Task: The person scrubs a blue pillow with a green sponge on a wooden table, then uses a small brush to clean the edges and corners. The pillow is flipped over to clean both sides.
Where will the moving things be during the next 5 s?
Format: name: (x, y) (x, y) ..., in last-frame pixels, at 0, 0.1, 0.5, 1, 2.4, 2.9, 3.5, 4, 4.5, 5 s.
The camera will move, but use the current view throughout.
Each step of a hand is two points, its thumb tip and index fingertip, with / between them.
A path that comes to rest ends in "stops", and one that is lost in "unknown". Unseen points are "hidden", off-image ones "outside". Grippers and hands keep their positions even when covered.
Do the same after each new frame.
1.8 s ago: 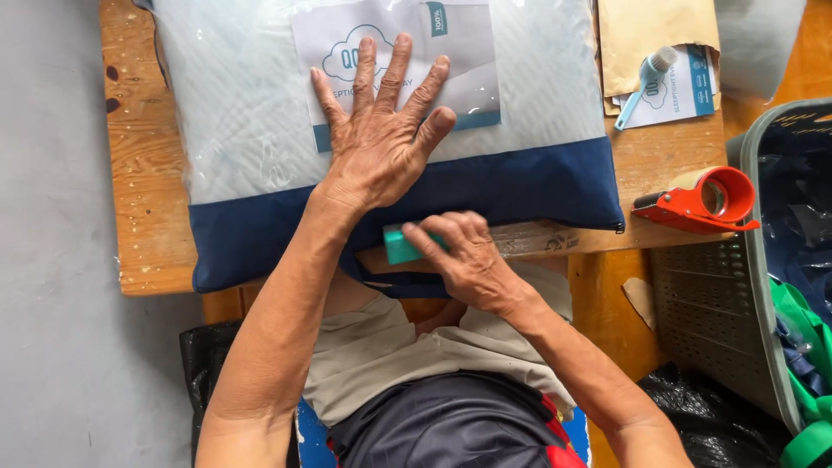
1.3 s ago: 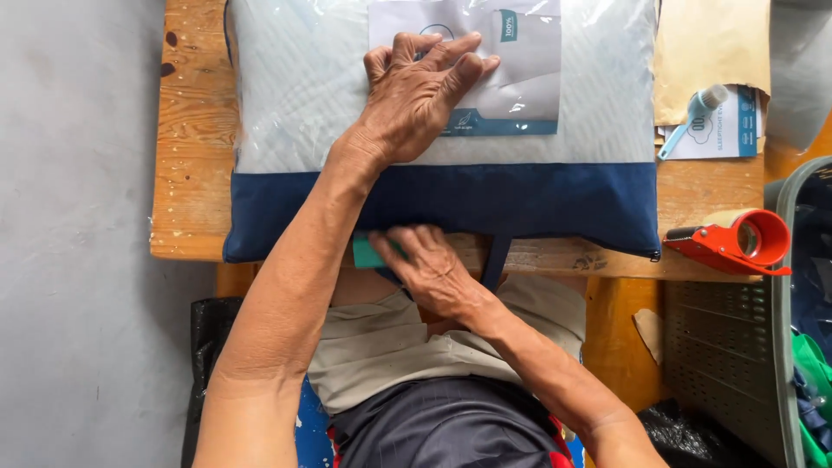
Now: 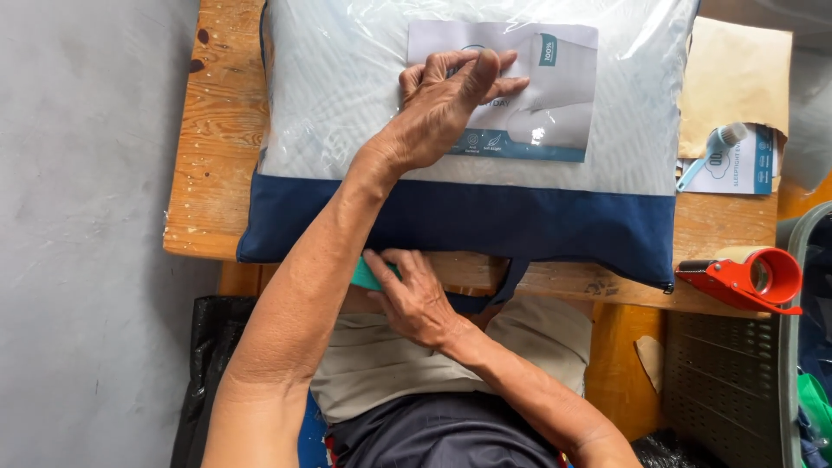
green scrub brush: (376, 274) (390, 263) (470, 194) (467, 208) (202, 204) (253, 194) (462, 218) (200, 237) (557, 149) (270, 108)
left hand: (488, 70)/(533, 79) (500, 75)/(528, 79) (495, 232)/(444, 157) (485, 217)/(443, 187) (201, 203)/(171, 190) (260, 197)/(233, 173) (482, 227)/(444, 204) (217, 230)/(147, 237) (558, 156)/(561, 128) (279, 105)/(257, 102)
right hand: (373, 285)/(369, 254) (381, 283)/(399, 234) (474, 231)/(490, 205) (532, 98)/(552, 50) (515, 111)/(534, 62) (518, 113)/(532, 66) (526, 114)/(541, 64) (523, 116)/(536, 64) (620, 69)/(610, 44) (613, 75)/(602, 47)

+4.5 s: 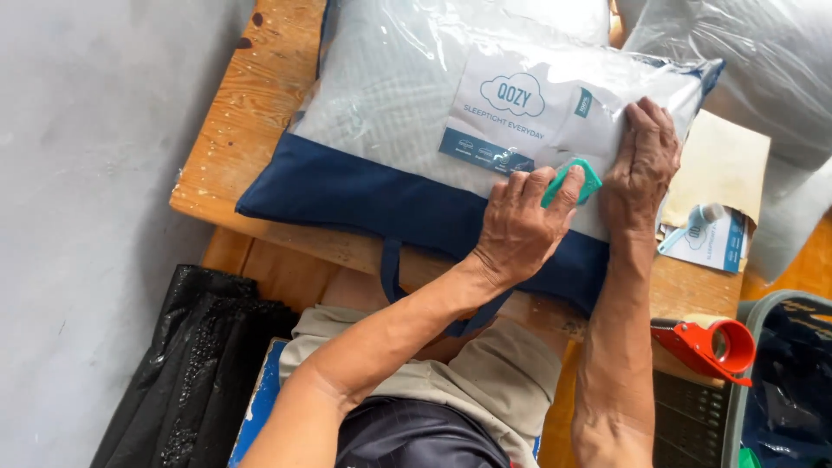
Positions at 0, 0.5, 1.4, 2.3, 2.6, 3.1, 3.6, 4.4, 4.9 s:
pillow in a navy blue and clear carry bag: (478, 146) (487, 149) (482, 162) (492, 156) (488, 156) (484, 156) (494, 156) (505, 157) (486, 147)
green scrub brush: (569, 186) (316, 97) (268, 89) (314, 76) (419, 10) (430, 20) outside outside (588, 43)
left hand: (568, 193)/(577, 167) (325, 96)/(305, 89) (274, 86)/(256, 72) (319, 73)/(314, 73) (419, 22)/outside (437, 47)/outside (307, 9)/outside (386, 1)/outside (567, 63)/(577, 55)
right hand: (632, 131)/(628, 108) (626, 135)/(621, 109) (632, 155)/(711, 143) (643, 165)/(665, 138) (647, 168)/(669, 141) (644, 169)/(664, 143) stops

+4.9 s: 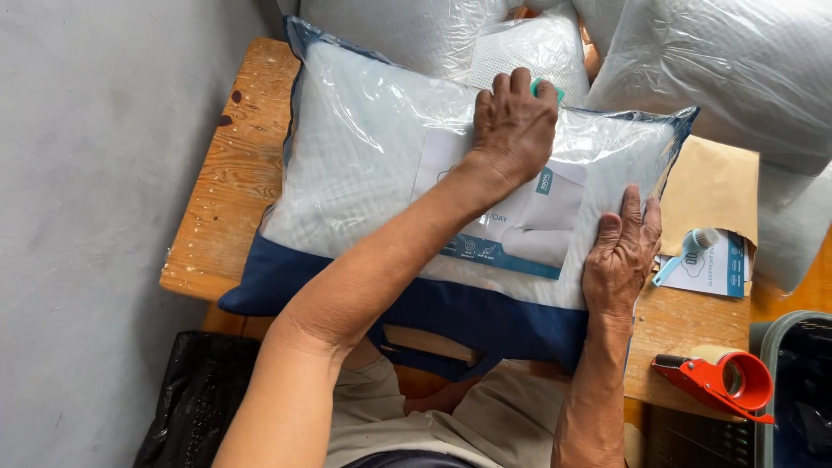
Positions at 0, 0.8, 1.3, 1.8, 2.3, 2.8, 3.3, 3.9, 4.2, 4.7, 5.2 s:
pillow in a navy blue and clear carry bag: (455, 202) (461, 206) (448, 210) (449, 208) (457, 208) (460, 209) (456, 213) (456, 213) (456, 213) (475, 140) (473, 132)
green scrub brush: (543, 94) (346, 52) (319, 43) (292, 82) (314, 31) (290, 146) (204, 254) (450, 356) (673, 244) (741, 169) (731, 236)
left hand: (526, 114)/(535, 105) (336, 52)/(334, 46) (313, 50)/(314, 25) (295, 94)/(278, 59) (313, 38)/(303, 22) (290, 147)/(296, 160) (199, 241)/(197, 234) (481, 373)/(480, 292) (294, 118)/(254, 103) (289, 27)/(301, 44) (172, 116)/(244, 119)
right hand: (613, 216)/(632, 187) (608, 215)/(629, 185) (605, 212)/(628, 183) (605, 214)/(626, 184) (605, 212)/(625, 186) (606, 215)/(629, 187) (616, 211)/(639, 182) (464, 389)/(451, 329) (646, 258)/(673, 236) (748, 153)/(716, 148) (781, 171)/(760, 135)

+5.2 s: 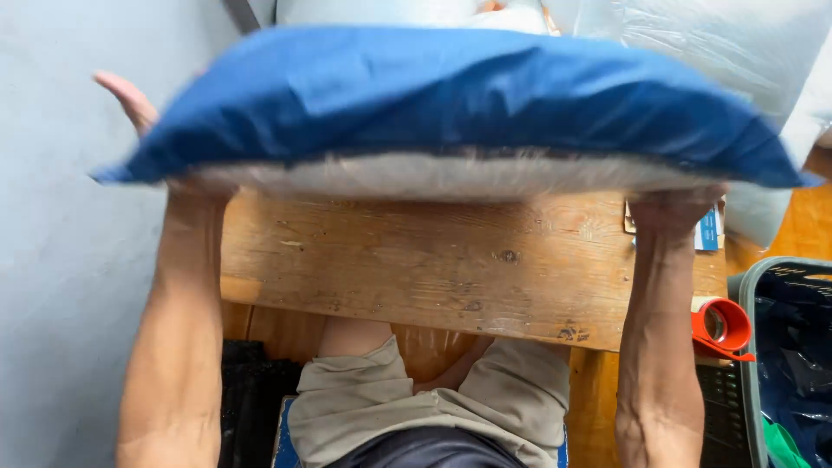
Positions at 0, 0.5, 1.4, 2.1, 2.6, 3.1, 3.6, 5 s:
pillow in a navy blue and clear carry bag: (449, 110) (437, 194) (431, 200) stops
green scrub brush: (689, 185) (699, 237) (559, 156) (627, 140) (546, 119) (614, 105) (531, 99) (382, 80)
left hand: (173, 114)/(237, 115) (284, 254)/(264, 193) (421, 187)/(412, 141) (425, 196)/(406, 142) (427, 197)/(403, 143) (426, 200)/(404, 144) (426, 202)/(404, 146) (426, 208)/(400, 153)
right hand: (725, 120)/(703, 91) (659, 243)/(712, 241) (545, 175)/(560, 139) (621, 157)/(653, 129) (532, 137)/(549, 103) (607, 119)/(634, 93) (523, 120)/(538, 84) (392, 94)/(391, 88)

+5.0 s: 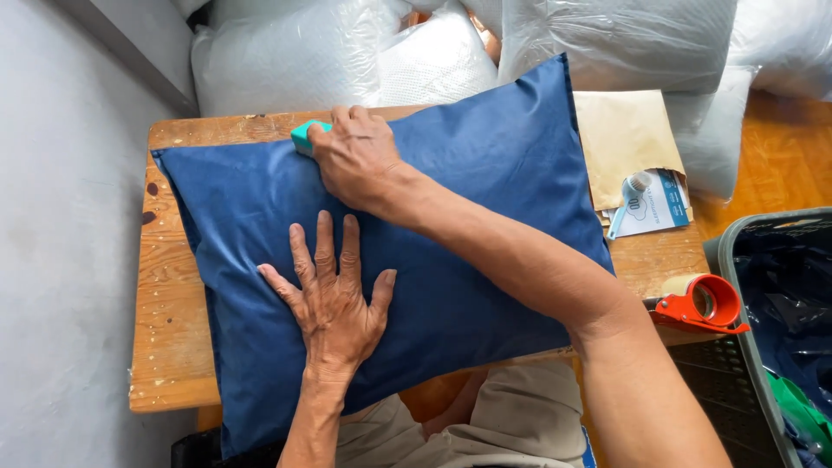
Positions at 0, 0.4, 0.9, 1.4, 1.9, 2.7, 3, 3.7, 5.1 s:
green scrub brush: (315, 138) (529, 78) (540, 87) (544, 76) (331, 134) (568, 106) (586, 113) (556, 80) (624, 197)
right hand: (329, 149)/(326, 143) (546, 86)/(530, 80) (545, 101)/(541, 71) (551, 84)/(551, 62) (347, 142)/(345, 144) (574, 121)/(569, 118) (586, 126)/(606, 80) (556, 91)/(564, 59) (625, 210)/(642, 176)

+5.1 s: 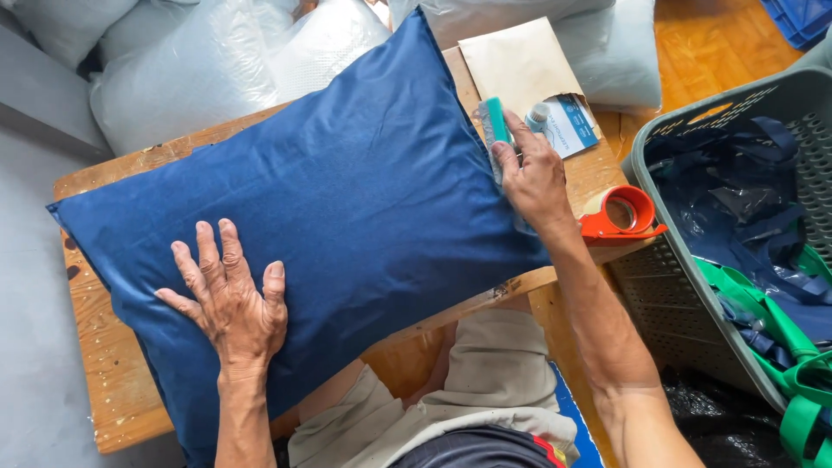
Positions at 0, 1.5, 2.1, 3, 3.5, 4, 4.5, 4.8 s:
green scrub brush: (495, 131) (488, 252) (486, 174) (351, 282) (506, 193) (311, 342) (414, 307) (412, 298)
left hand: (274, 264)/(224, 224) (271, 264)/(223, 224) (269, 263)/(236, 223) (346, 350)/(272, 252) (354, 352)/(284, 254) (323, 329)/(273, 246) (340, 354)/(271, 244) (332, 344)/(270, 248)
right hand: (498, 144)/(507, 107) (483, 274)/(505, 226) (487, 188)/(491, 164) (356, 299)/(339, 277) (505, 199)/(518, 175) (322, 350)/(312, 330) (400, 323)/(429, 294) (414, 306)/(426, 283)

